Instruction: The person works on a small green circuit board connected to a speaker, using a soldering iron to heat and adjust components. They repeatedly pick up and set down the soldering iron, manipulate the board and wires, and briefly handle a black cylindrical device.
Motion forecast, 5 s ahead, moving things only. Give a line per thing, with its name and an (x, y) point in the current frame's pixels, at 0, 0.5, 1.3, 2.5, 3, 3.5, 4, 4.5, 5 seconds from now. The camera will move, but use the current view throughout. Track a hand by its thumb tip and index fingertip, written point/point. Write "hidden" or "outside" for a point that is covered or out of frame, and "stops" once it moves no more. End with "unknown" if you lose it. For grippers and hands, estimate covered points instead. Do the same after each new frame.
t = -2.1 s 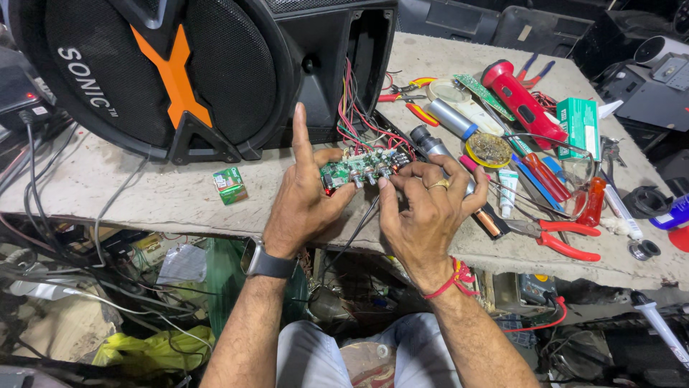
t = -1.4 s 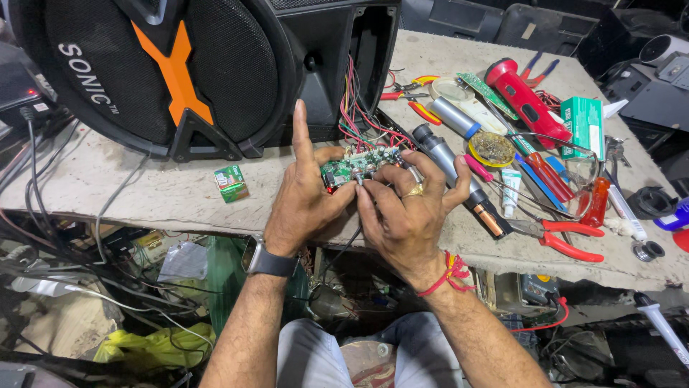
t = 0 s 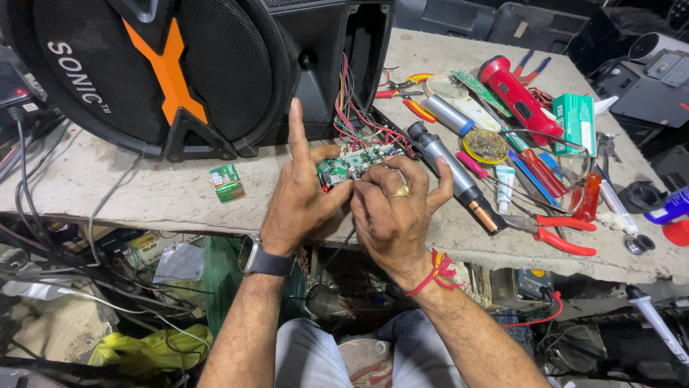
left hand: (352, 182)/(287, 102) (349, 181)/(286, 103) (350, 181)/(286, 103) (343, 202)/(315, 126) (367, 193)/(350, 186) (362, 190)/(349, 201) stops
right hand: (356, 190)/(359, 185) (356, 185)/(365, 187) (386, 180)/(419, 140) (381, 208)/(406, 157) (382, 220)/(401, 158) (381, 219)/(399, 163) stops

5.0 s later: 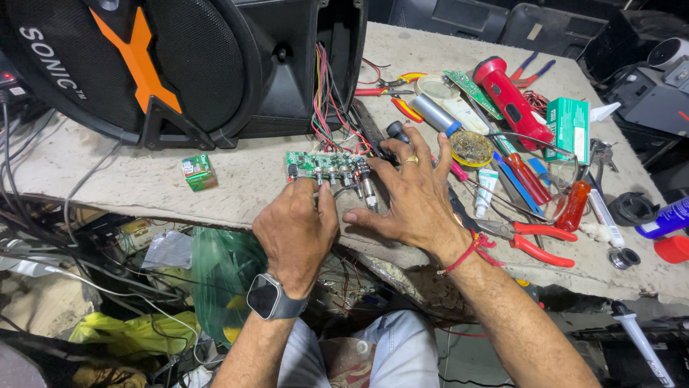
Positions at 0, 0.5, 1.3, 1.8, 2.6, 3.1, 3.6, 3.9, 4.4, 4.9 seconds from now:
left hand: (326, 186)/(313, 196) (325, 187)/(316, 198) (328, 185)/(313, 196) (325, 185)/(312, 198) (327, 185)/(313, 196) (342, 190)/(328, 191) (340, 187)/(327, 199) (334, 204)/(330, 200) (341, 206)/(334, 201) (335, 197)/(332, 191)

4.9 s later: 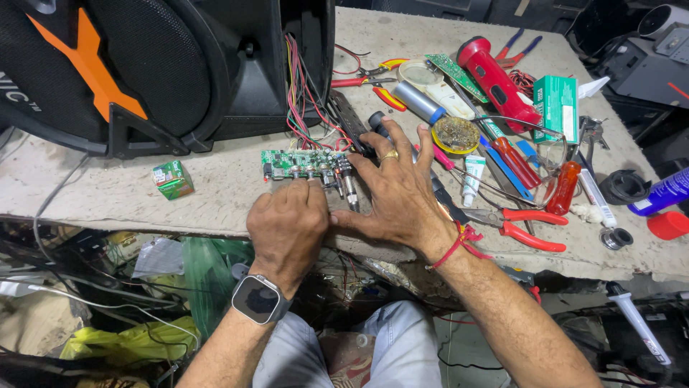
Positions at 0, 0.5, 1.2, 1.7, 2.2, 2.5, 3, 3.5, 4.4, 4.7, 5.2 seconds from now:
left hand: (316, 197)/(311, 191) (313, 199)/(309, 201) (308, 194)/(301, 196) (321, 209)/(303, 198) (312, 185)/(303, 199) (312, 189)/(305, 197) (309, 198)/(307, 197) (310, 200)/(309, 199) (315, 181)/(300, 201) (311, 186)/(303, 204) (310, 189)/(302, 204)

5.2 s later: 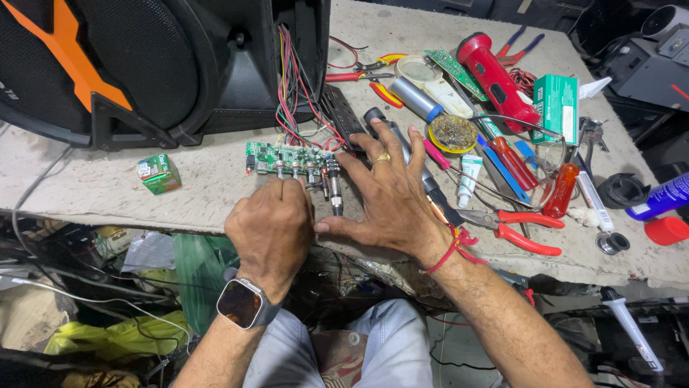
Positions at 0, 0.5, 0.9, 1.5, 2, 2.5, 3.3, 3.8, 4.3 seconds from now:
grey and black cylindrical microphone body: (422, 171) (422, 171) (422, 171) (403, 163) (416, 204) outside (328, 385) outside outside
left hand: (300, 186)/(291, 202) (304, 184)/(292, 207) (288, 237)/(280, 237) (308, 365)/(301, 358) (313, 355)/(303, 340) (295, 363)/(326, 332) (296, 361)/(333, 330) (306, 366)/(341, 335) (303, 365)/(334, 329)
right hand: (317, 232)/(342, 153) (321, 233)/(345, 158) (326, 210)/(358, 139) (390, 194)/(418, 152) (422, 233)/(424, 198) outside outside outside outside

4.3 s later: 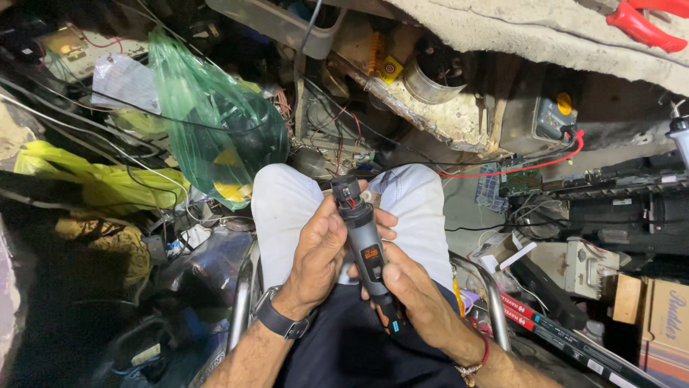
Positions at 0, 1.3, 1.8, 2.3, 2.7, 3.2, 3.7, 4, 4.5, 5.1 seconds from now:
grey and black cylindrical microphone body: (367, 250) (368, 279) (374, 256) (374, 246) (382, 242) (392, 232) (399, 231) (406, 232) (378, 225) (365, 217)
copper and black AA battery: hidden hidden hidden hidden hidden (371, 290) (384, 285) (410, 286) (413, 274) (411, 295)
left hand: (333, 215)/(365, 185) (362, 239)/(385, 231) (370, 231)/(391, 245) (370, 241)/(387, 232) (379, 231)/(394, 228) (353, 208)/(407, 220) (355, 212)/(415, 216) (392, 236)/(411, 209) (383, 241)/(386, 215) (356, 212)/(365, 219)
right hand: (394, 269)/(359, 269) (412, 216)/(377, 209) (415, 214)/(396, 200) (405, 212)/(374, 195) (419, 199)/(380, 196) (431, 182)/(386, 179) (437, 181)/(392, 181) (430, 179)/(383, 185) (422, 201)/(383, 204) (390, 246)/(371, 244)

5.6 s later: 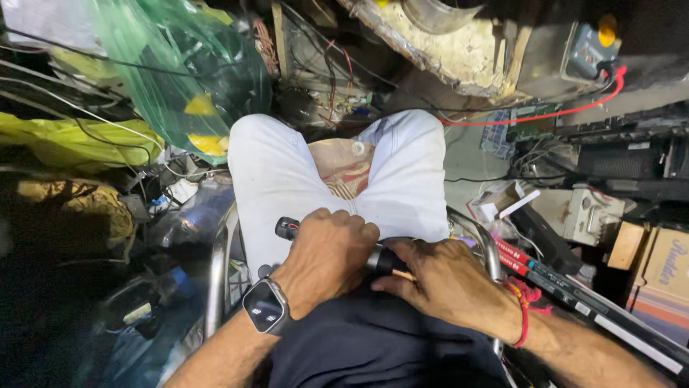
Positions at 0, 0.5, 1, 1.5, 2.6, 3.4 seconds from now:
grey and black cylindrical microphone body: (364, 254) (374, 291) (368, 275) (354, 244) (338, 220) (338, 217)
copper and black AA battery: (403, 275) (413, 307) (416, 297) (413, 258) (386, 272) (410, 241)
left hand: (363, 262)/(365, 242) (374, 287)/(367, 282) (365, 283)/(365, 268) (358, 242)/(363, 219) (354, 228)/(357, 226) (366, 225)/(365, 225)
right hand: (379, 286)/(392, 254) (402, 323)/(421, 299) (416, 320)/(404, 268) (417, 297)/(409, 250) (369, 255)/(383, 253) (424, 215)/(411, 206)

